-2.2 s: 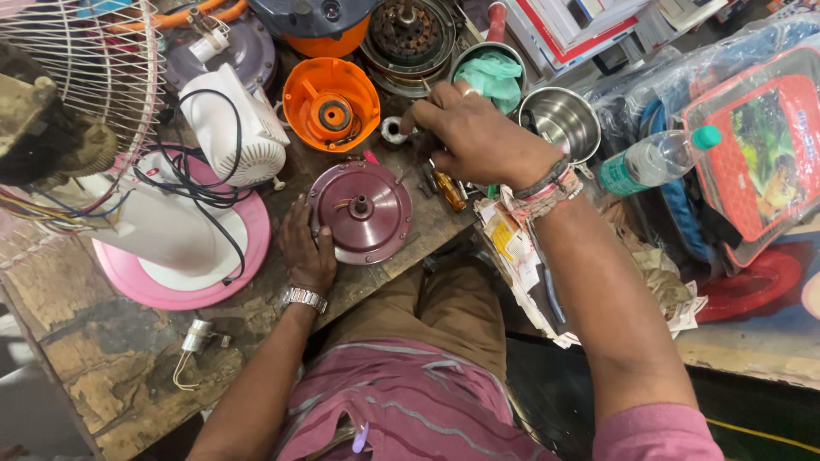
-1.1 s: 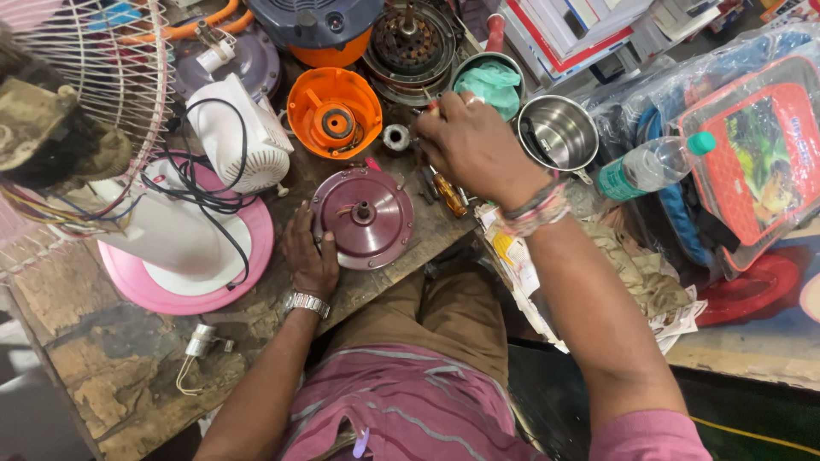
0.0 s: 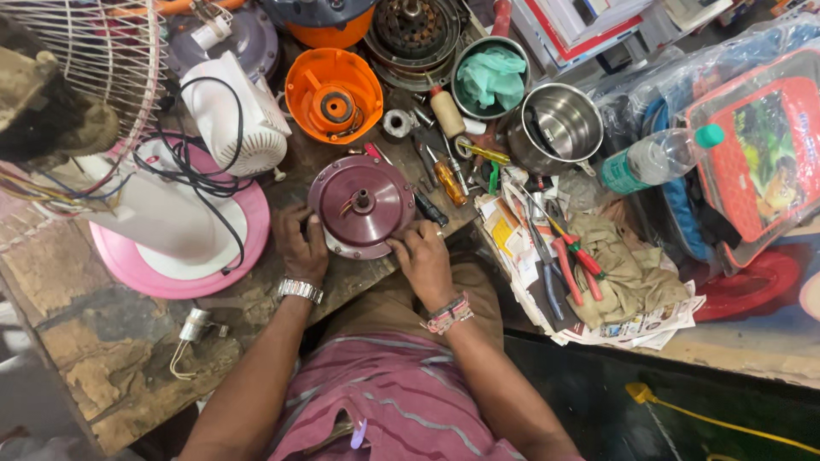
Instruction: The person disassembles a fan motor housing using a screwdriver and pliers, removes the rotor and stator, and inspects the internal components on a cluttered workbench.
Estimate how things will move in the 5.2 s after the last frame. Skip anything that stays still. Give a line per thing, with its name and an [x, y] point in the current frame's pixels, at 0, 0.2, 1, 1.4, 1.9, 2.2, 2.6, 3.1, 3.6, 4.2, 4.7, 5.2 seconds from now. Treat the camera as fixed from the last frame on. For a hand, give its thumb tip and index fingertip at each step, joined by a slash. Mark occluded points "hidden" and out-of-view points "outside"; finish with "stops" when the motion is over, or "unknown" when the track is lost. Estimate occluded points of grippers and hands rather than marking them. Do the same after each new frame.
left hand: [315, 218]/[308, 213] [318, 217]/[307, 212] [315, 214]/[303, 211] [311, 215]/[302, 211] [316, 225]/[307, 219] [317, 223]/[308, 219] [317, 223]/[307, 218] [310, 219]/[303, 214] [284, 286]/[276, 275] [281, 274]/[271, 269] [368, 205]/[357, 187] [344, 176]/[336, 175]
right hand: [391, 243]/[398, 233] [396, 244]/[395, 233] [397, 241]/[396, 232] [393, 171]/[394, 160] [376, 168]/[372, 166] [381, 166]/[375, 163] [380, 169]/[374, 165] [353, 191]/[349, 177] [327, 301]/[321, 291] [350, 305]/[337, 288] [442, 298]/[437, 292] [434, 299]/[429, 293]

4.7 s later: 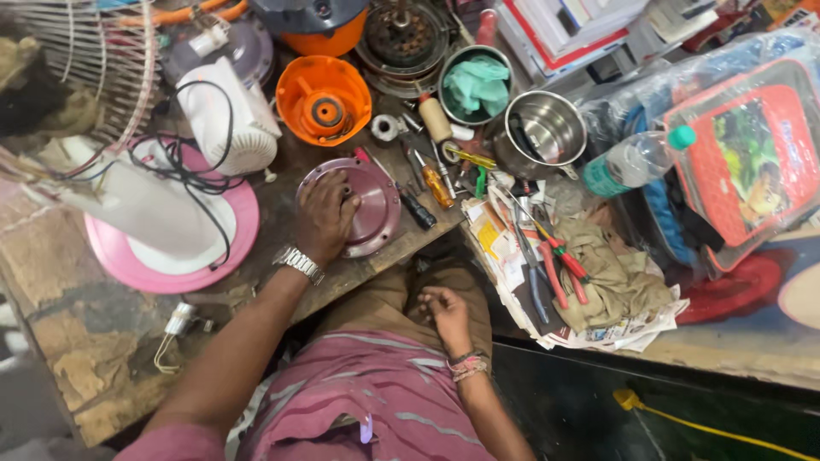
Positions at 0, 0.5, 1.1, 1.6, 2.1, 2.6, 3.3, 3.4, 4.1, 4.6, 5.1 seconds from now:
maroon fan motor housing with copper-wound stator: [351, 205] [348, 198] [281, 204] [283, 217] [306, 199] [305, 194] [303, 179] [302, 181] [285, 193] stops
round motor cover with yellow-ringed rotor: hidden hidden [354, 203] [377, 191] [397, 176] stops
left hand: [356, 199]/[346, 181] [332, 169]/[325, 168] [235, 198]/[259, 180] [239, 203]/[265, 190] [275, 178]/[294, 179] [257, 178]/[266, 168] [268, 157]/[273, 148] [265, 158]/[270, 149] [313, 225]/[267, 189] [326, 241]/[268, 201] [323, 241]/[268, 199]
right hand: [429, 297]/[425, 291] [422, 298]/[417, 292] [369, 237]/[361, 242] [399, 214]/[402, 222] [423, 201]/[426, 207] [430, 234]/[437, 226] [417, 293]/[414, 288] stops

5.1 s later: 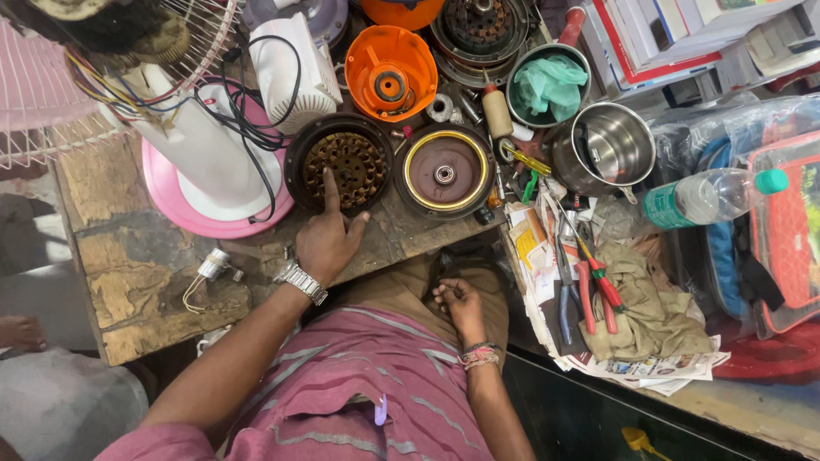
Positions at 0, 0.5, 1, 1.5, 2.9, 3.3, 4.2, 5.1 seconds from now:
left hand: [366, 219]/[320, 169] [363, 218]/[317, 169] [364, 218]/[321, 166] [378, 258]/[344, 205] [399, 214]/[397, 186] [383, 175]/[400, 179] [374, 201]/[378, 204] [357, 195]/[329, 131]

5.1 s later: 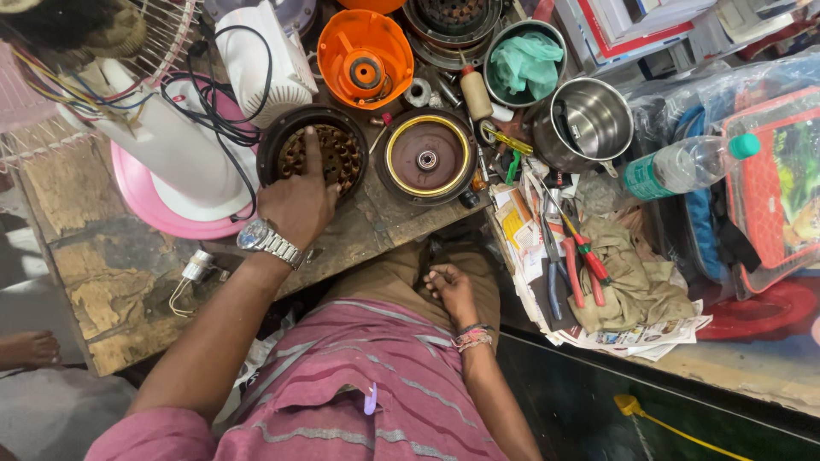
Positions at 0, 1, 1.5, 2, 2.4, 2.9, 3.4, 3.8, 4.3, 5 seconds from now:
round motor cover with yellow-ringed rotor: [427, 156] [427, 156] [427, 156] [427, 156] [427, 156] [427, 156] [427, 156] [428, 157] [428, 163] [348, 255]
left hand: [336, 191]/[302, 127] [344, 151]/[359, 152] [353, 159]/[357, 168] [357, 171]/[359, 190] [361, 188]/[365, 197] [376, 202]/[377, 203] [416, 190]/[423, 195] [420, 184]/[422, 188] [418, 190]/[421, 191] [317, 261]/[309, 264]

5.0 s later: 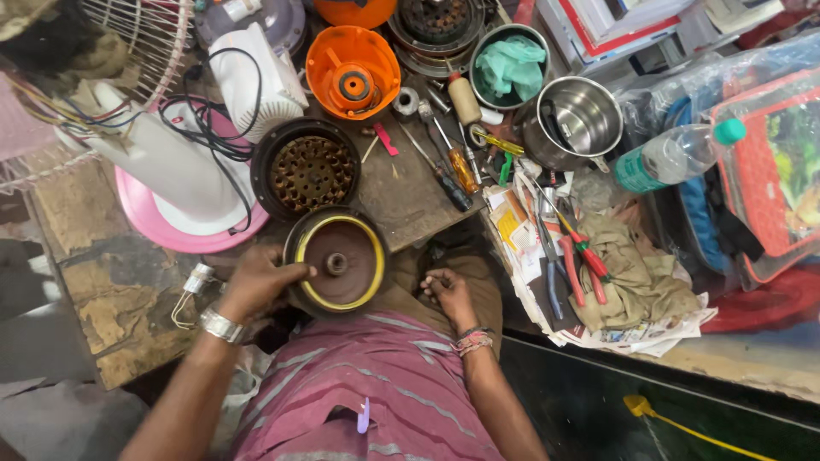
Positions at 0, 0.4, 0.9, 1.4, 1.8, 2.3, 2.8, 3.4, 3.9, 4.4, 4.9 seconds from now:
maroon fan motor housing with copper-wound stator: [306, 170] [306, 170] [306, 170] [306, 170] [306, 170] [306, 170] [306, 170] [306, 170] [302, 175] [327, 185] [403, 211]
round motor cover with yellow-ringed rotor: [337, 261] [353, 267] [384, 268] [355, 270] [358, 273] [231, 292] [71, 289] [79, 289] [69, 289] stops
left hand: [309, 269]/[302, 273] [326, 276]/[321, 280] [356, 271]/[338, 250] [353, 276]/[333, 239] [335, 265]/[319, 250] [226, 277]/[220, 244] [58, 263]/[73, 270] [87, 254]/[37, 277] [271, 153]/[246, 130] [317, 154]/[309, 148] [439, 171]/[435, 157]
right hand: [430, 279]/[427, 276] [430, 281]/[426, 278] [409, 283]/[404, 276] [386, 283]/[381, 279] [385, 297]/[382, 286] [383, 302]/[371, 281] [389, 290]/[385, 281] [393, 286]/[391, 279] [398, 282]/[395, 275] [398, 281]/[396, 273] [389, 235]/[414, 206]

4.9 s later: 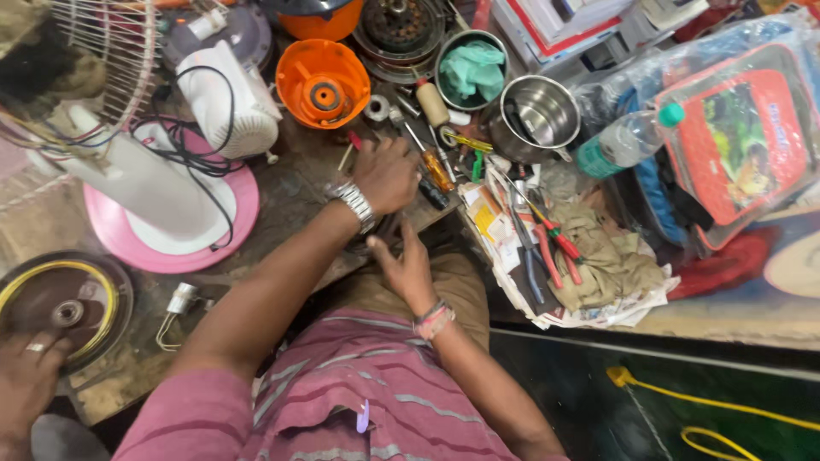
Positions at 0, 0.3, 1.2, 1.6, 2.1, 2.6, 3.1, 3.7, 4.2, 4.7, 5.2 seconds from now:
maroon fan motor housing with copper-wound stator: [382, 215] [369, 185] [364, 161] [365, 155] stops
left hand: [415, 173]/[410, 160] [350, 165]/[334, 143] [331, 222]/[308, 199] [329, 205]/[315, 188] [295, 153]/[333, 157] [288, 173]/[331, 177] [364, 175]/[331, 145] [380, 175]/[321, 124] [379, 172]/[324, 124] [381, 165]/[338, 120] [380, 156]/[381, 134]
right hand: [370, 239]/[393, 210] [379, 204]/[389, 179] [394, 183]/[404, 151] [409, 230]/[410, 214] [410, 278]/[405, 272] stops

